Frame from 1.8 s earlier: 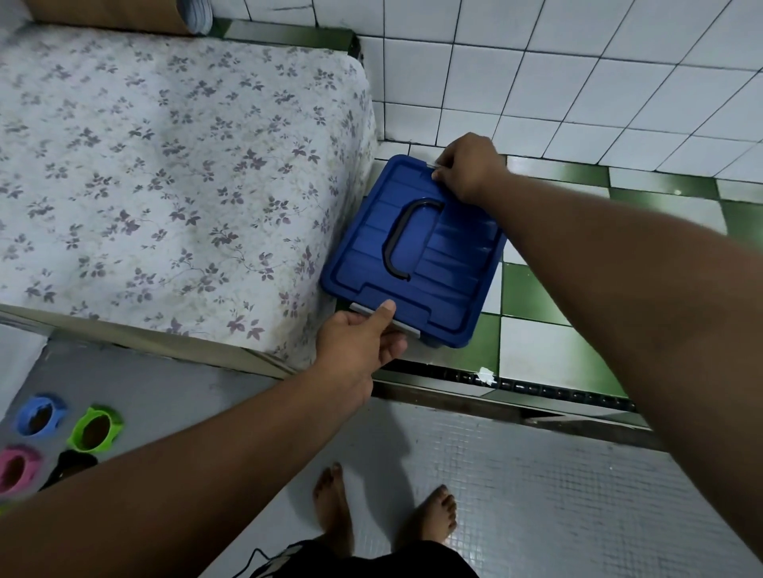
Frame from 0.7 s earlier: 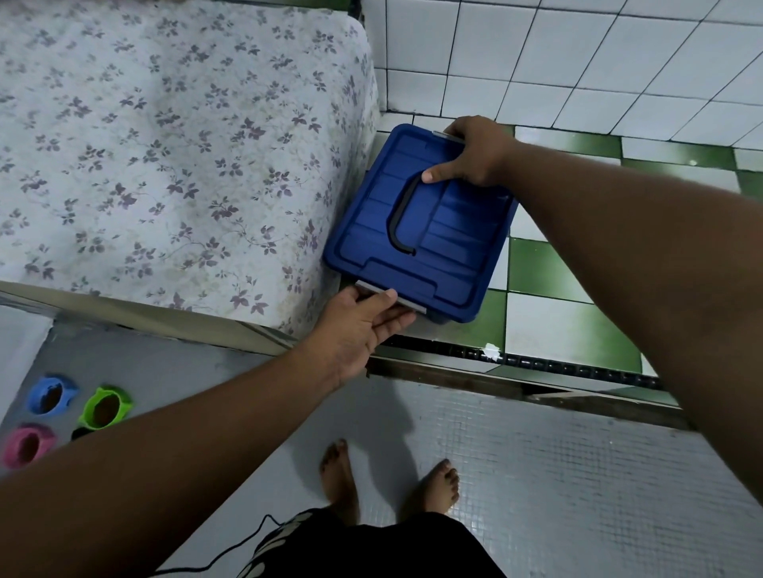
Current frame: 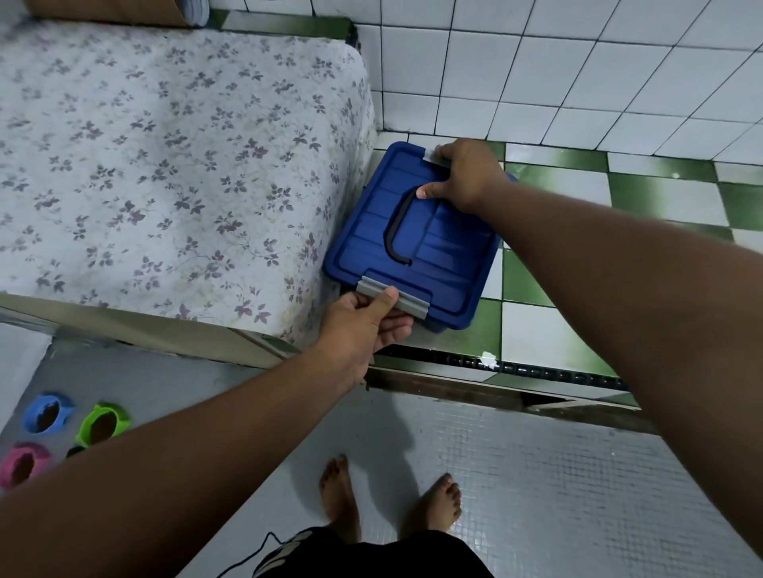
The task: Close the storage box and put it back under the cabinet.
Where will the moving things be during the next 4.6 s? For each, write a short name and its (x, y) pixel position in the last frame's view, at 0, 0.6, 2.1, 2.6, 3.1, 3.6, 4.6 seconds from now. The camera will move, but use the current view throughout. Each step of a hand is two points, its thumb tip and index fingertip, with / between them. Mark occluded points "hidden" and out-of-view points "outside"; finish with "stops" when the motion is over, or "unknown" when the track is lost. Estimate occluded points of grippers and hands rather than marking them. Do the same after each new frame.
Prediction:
blue plastic storage box: (418, 235) (415, 239) (465, 460) (432, 454) (433, 380) (431, 351) (433, 371)
left hand: (395, 288)/(394, 297) (386, 276)/(380, 286) (384, 462)/(376, 420) (378, 465)/(376, 433) (396, 384)/(395, 359) (414, 377)/(403, 342) (440, 398)/(440, 369)
right hand: (417, 196)/(440, 159) (419, 191)/(443, 171) (568, 481)/(594, 490) (491, 463)/(498, 457) (470, 389)/(470, 388) (458, 365)/(464, 349) (461, 374)/(483, 357)

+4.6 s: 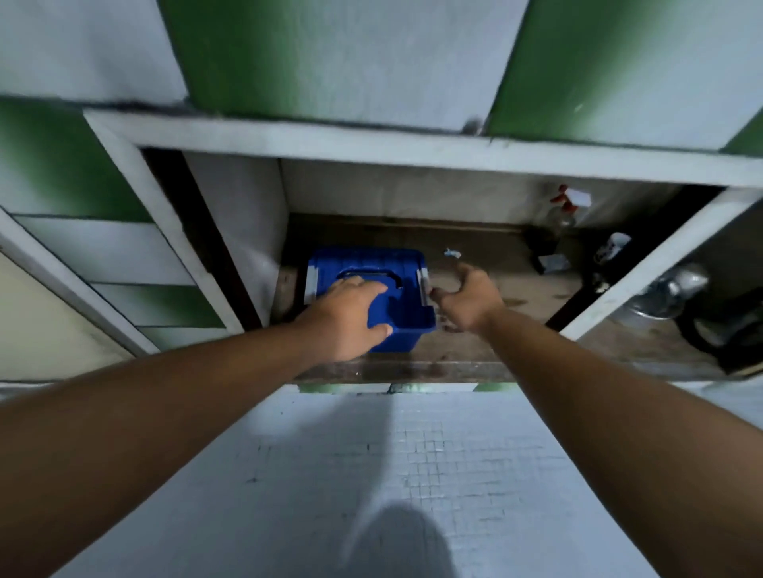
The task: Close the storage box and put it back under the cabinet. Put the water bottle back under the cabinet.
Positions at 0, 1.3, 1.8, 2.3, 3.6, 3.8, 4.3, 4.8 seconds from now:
blue plastic storage box: (372, 293) (415, 292) stops
clear water bottle with white cap and green label: outside outside outside outside outside outside outside (570, 325)

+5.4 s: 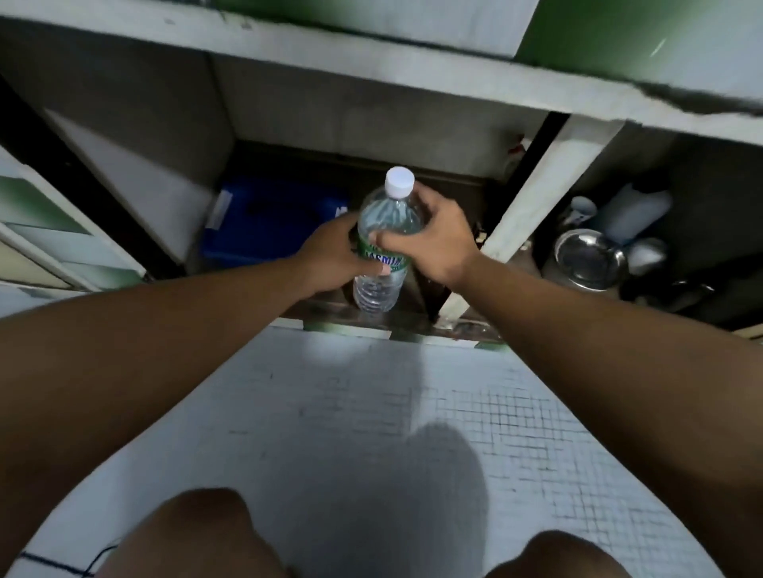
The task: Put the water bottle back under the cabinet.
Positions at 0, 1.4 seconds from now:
left hand: (387, 272)/(386, 227) (400, 260)/(382, 230)
right hand: (374, 238)/(393, 195) (392, 242)/(421, 206)

